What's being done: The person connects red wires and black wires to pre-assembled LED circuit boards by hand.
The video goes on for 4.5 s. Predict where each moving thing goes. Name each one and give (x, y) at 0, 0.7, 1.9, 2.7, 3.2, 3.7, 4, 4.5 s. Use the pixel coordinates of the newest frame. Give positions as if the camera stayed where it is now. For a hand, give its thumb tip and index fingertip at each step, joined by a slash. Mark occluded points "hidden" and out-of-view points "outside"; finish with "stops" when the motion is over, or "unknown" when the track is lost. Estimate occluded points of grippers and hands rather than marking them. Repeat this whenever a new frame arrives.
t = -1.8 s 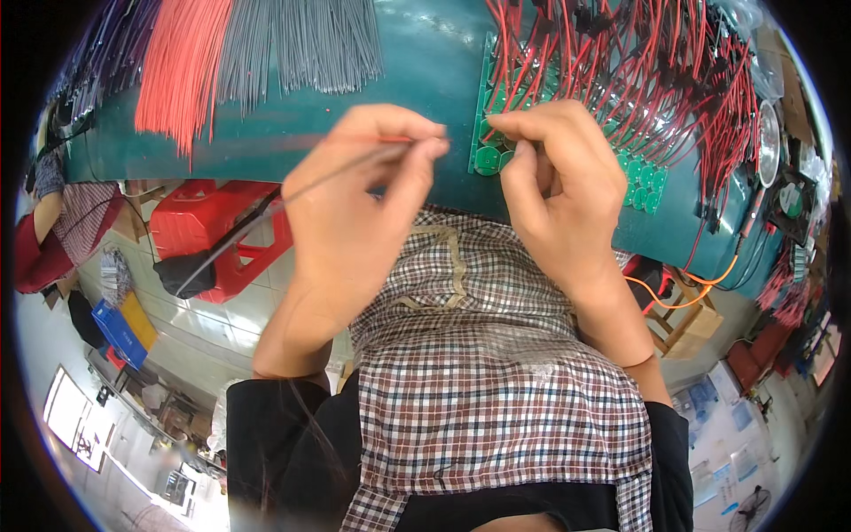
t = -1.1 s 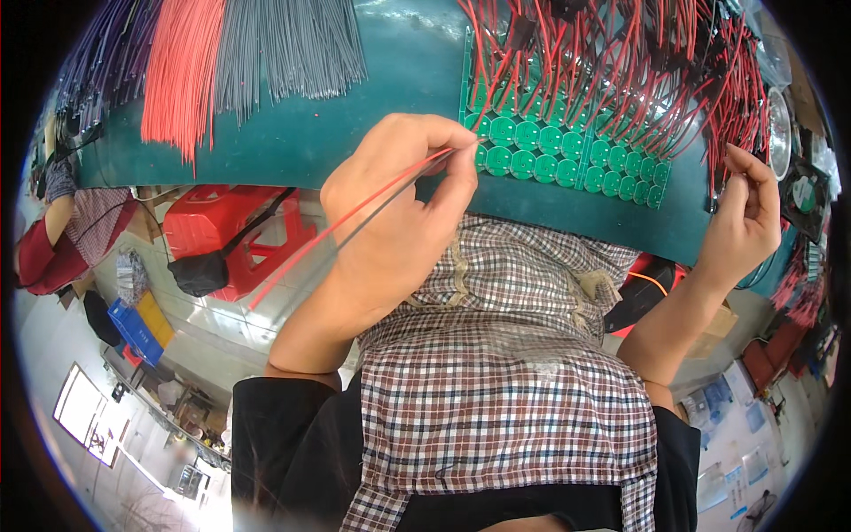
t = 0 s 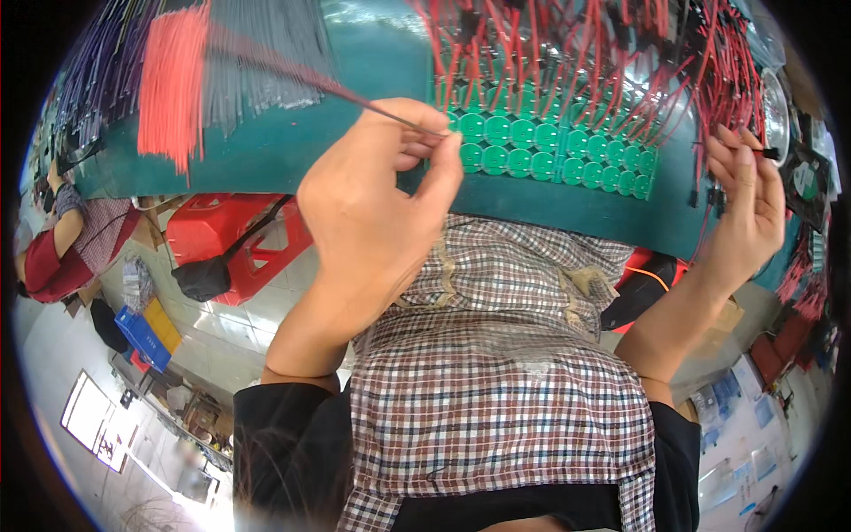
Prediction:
red and gray wire pair: hidden hidden hidden hidden (172, 113) (236, 156) (260, 178) (337, 214)
red-black lead with black connector: (745, 149) (607, 156) (548, 160) (543, 164) (543, 169) (526, 155) (510, 99) (485, 95)
left hand: (449, 139)/(437, 122) (455, 128)/(434, 129) (166, 120)/(159, 129) (233, 62)/(225, 73) (269, 109)/(261, 104) (349, 132)/(341, 122) (384, 156)/(370, 136) (459, 157)/(448, 147)
right hand: (745, 153)/(742, 138) (541, 154)/(553, 140) (489, 139)/(511, 138) (487, 142)/(509, 141) (485, 140)/(511, 140) (479, 140)/(499, 121) (481, 131)/(510, 98) (514, 131)/(494, 116)

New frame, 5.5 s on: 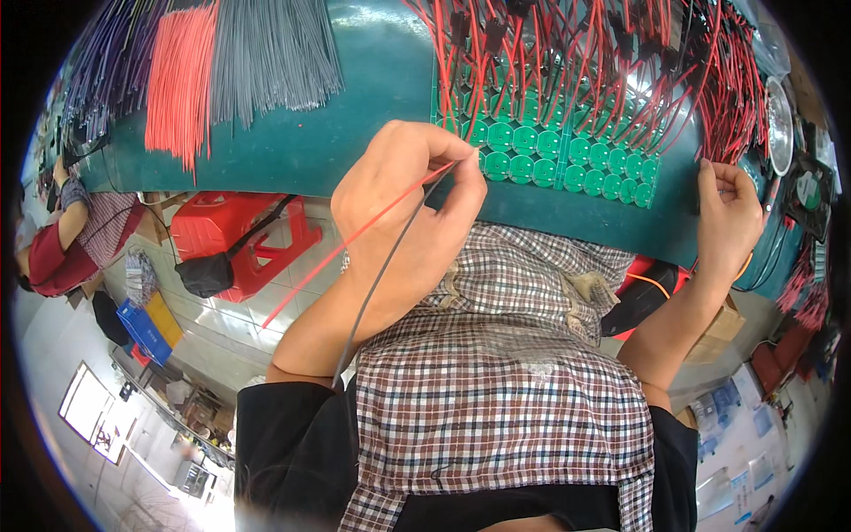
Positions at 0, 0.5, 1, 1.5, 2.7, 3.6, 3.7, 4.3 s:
red and gray wire pair: (375, 242) (381, 240) (363, 212) (377, 49) hidden hidden hidden hidden
red-black lead with black connector: hidden hidden hidden (719, 164) (583, 152) (578, 147) (578, 146) (550, 151)
left hand: (467, 161)/(458, 157) (468, 164)/(456, 158) (471, 151)/(455, 142) (482, 142)/(473, 128) (463, 131)/(448, 125) (175, 118)/(175, 126) (175, 117)/(174, 125) (252, 66)/(243, 80)
right hand: (704, 162)/(710, 167) (714, 173)/(716, 182) (721, 153)/(724, 162) (728, 162)/(727, 169) (521, 145)/(542, 130) (522, 145)/(541, 132) (522, 144)/(541, 129) (512, 151)/(525, 115)

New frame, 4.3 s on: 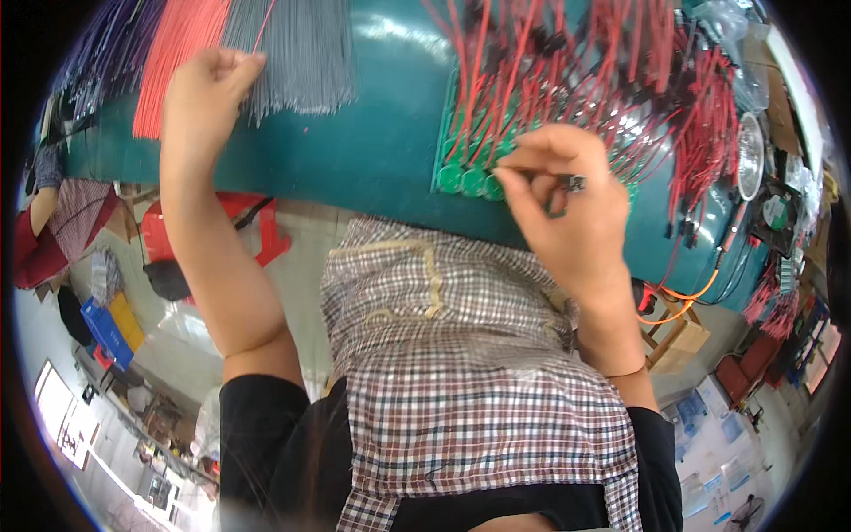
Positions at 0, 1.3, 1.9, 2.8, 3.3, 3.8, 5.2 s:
red and gray wire pair: (265, 27) (327, 230) (400, 251) (415, 260) (436, 68) (452, 64) hidden
red-black lead with black connector: (545, 176) (509, 151) hidden hidden hidden hidden hidden
red-black lead with black connector: hidden hidden hidden hidden hidden (719, 180) (581, 194)
left hand: (256, 61)/(243, 75) (442, 190)/(442, 175) (480, 181)/(479, 176) (475, 181)/(480, 172) (483, 171)/(479, 156) (462, 164)/(460, 143) (168, 91)/(159, 99)
right hand: (508, 173)/(528, 142) (525, 197)/(525, 180) (702, 157)/(708, 152) (702, 153)/(707, 155) (710, 171)/(715, 173) (729, 187)/(720, 191) (523, 179)/(534, 173)

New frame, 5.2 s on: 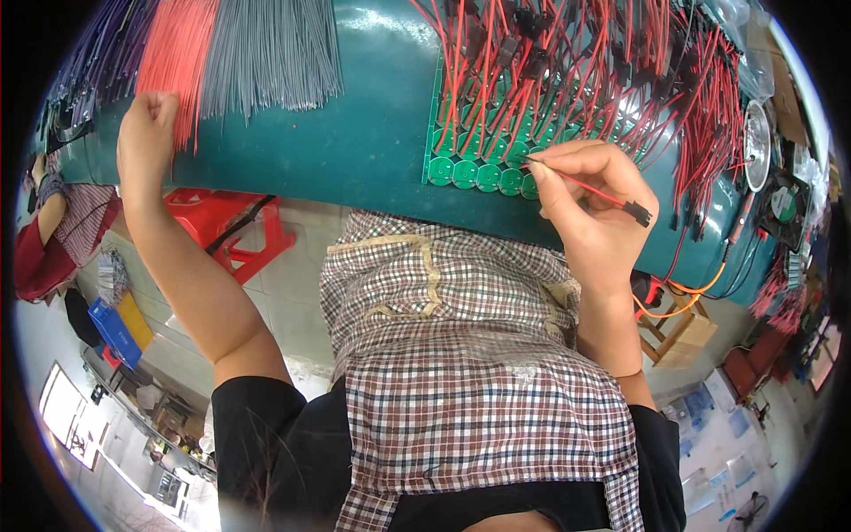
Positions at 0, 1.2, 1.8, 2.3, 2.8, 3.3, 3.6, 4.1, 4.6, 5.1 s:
red and gray wire pair: hidden (218, 72) (261, 118) (246, 183) (256, 197) (363, 253) (402, 261) (402, 250) stops
red-black lead with black connector: (592, 189) (587, 185) (580, 191) (555, 193) (541, 136) (532, 129) hidden hidden hidden hidden
left hand: (170, 92)/(162, 100) (221, 47)/(217, 48) (349, 129)/(339, 121) (358, 147)/(353, 131) (383, 161)/(382, 143) (476, 188)/(479, 179) (496, 181)/(501, 173) (492, 178)/(495, 172) (493, 178)/(497, 172) (496, 170)/(495, 166)
right hand: (534, 174)/(545, 168) (536, 163)/(547, 161) (543, 166)/(560, 128) (532, 160)/(534, 129) (526, 159)/(550, 135) (543, 155)/(534, 140) (574, 173)/(561, 158) (711, 174)/(710, 160) (684, 156)/(695, 159) (686, 155)/(693, 157)

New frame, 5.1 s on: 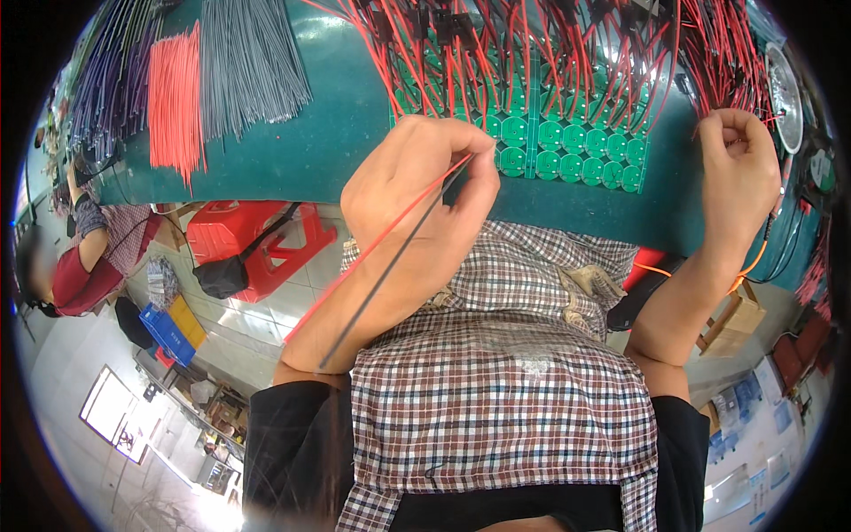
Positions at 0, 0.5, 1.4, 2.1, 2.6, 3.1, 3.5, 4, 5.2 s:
red and gray wire pair: (390, 242) (368, 69) (449, 56) (448, 69) hidden hidden hidden hidden hidden
red-black lead with black connector: hidden hidden (777, 140) (786, 131) hidden (713, 171) (606, 142) (606, 145) (558, 107)
left hand: (479, 151)/(472, 147) (484, 144)/(476, 128) (485, 144)/(478, 124) (474, 157)/(467, 137) (424, 144)/(411, 127) (165, 119)/(154, 128) (169, 125)/(161, 135) (241, 75)/(237, 83) (355, 144)/(342, 140)
right hand: (710, 113)/(718, 116) (727, 110)/(723, 114) (808, 170)/(807, 148) unknown

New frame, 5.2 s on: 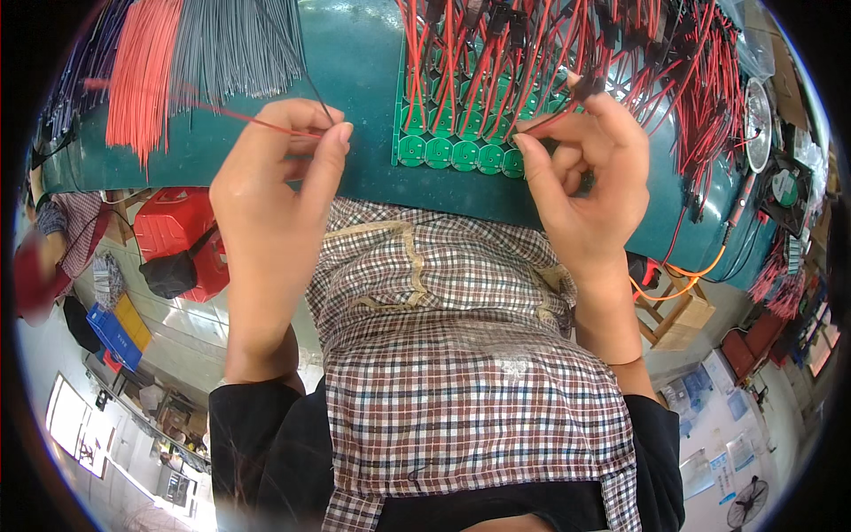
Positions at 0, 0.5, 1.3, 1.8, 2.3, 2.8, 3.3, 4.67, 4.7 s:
red and gray wire pair: (246, 113) (226, 168) (372, 197) (369, 209) (399, 196) (402, 64) hidden hidden hidden
red-black lead with black connector: hidden hidden hidden hidden (736, 155) (684, 176) (610, 152) (555, 119) (557, 119)
left hand: (338, 128)/(324, 122) (379, 149)/(374, 137) (496, 158)/(498, 146) (496, 156)/(491, 145) (507, 152)/(501, 138) (505, 144)/(505, 127) (519, 132)/(514, 120) (129, 112)/(124, 121) (130, 101)/(127, 107)
right hand: (527, 141)/(581, 87) (526, 141)/(550, 125) (686, 149)/(696, 148) (714, 153)/(716, 160) (710, 150)/(712, 145) (646, 160)/(655, 150) (554, 145)/(576, 136) (550, 151)/(561, 145) (551, 154)/(561, 147)

